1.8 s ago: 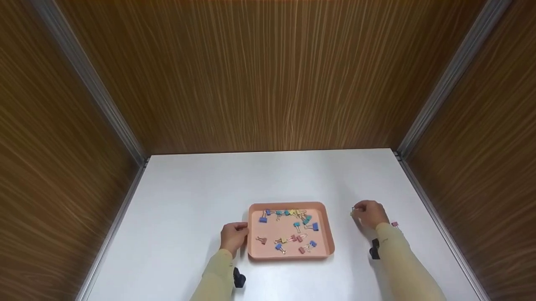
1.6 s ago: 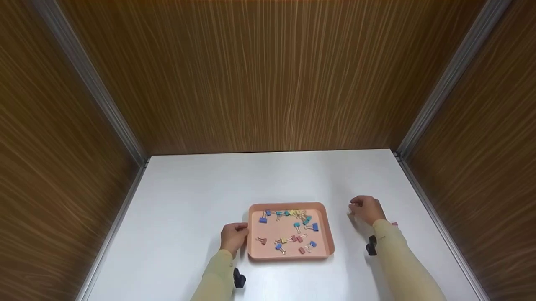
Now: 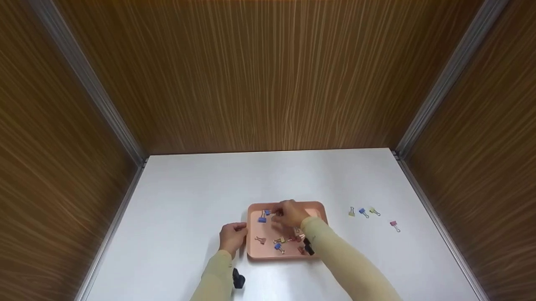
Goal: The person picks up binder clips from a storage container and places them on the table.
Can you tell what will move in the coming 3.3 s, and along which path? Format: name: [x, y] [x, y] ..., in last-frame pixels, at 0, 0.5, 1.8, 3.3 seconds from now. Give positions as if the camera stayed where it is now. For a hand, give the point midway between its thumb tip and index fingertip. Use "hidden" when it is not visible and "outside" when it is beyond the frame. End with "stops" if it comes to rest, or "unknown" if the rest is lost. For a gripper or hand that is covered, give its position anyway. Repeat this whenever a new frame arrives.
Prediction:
pink binder clip: [261, 241] [261, 241] [256, 242] [278, 217]
right hand: [277, 215] [265, 235] [263, 244] [284, 221]

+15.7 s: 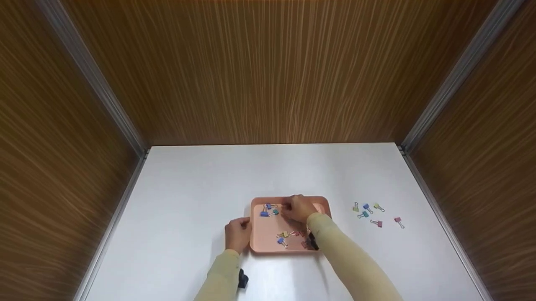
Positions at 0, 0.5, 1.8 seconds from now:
teal binder clip: [276, 212] [274, 212] [285, 206]

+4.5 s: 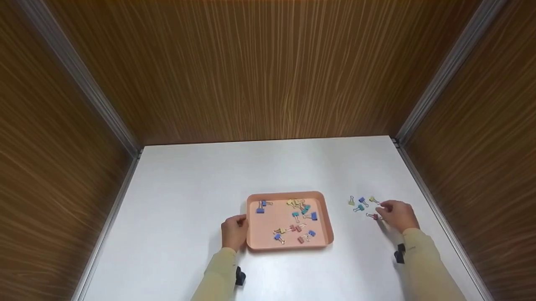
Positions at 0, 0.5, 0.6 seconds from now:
right hand: [382, 206] [348, 192] [341, 190]

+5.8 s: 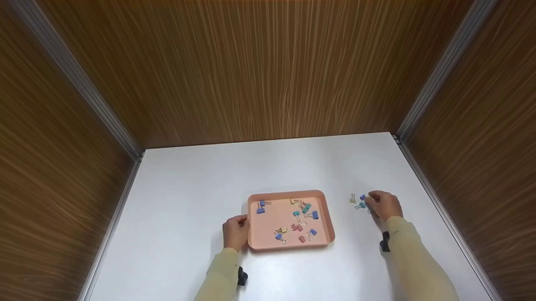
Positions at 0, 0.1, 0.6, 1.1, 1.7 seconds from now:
right hand: [371, 194] [375, 197] [378, 200] [377, 194] [346, 181]

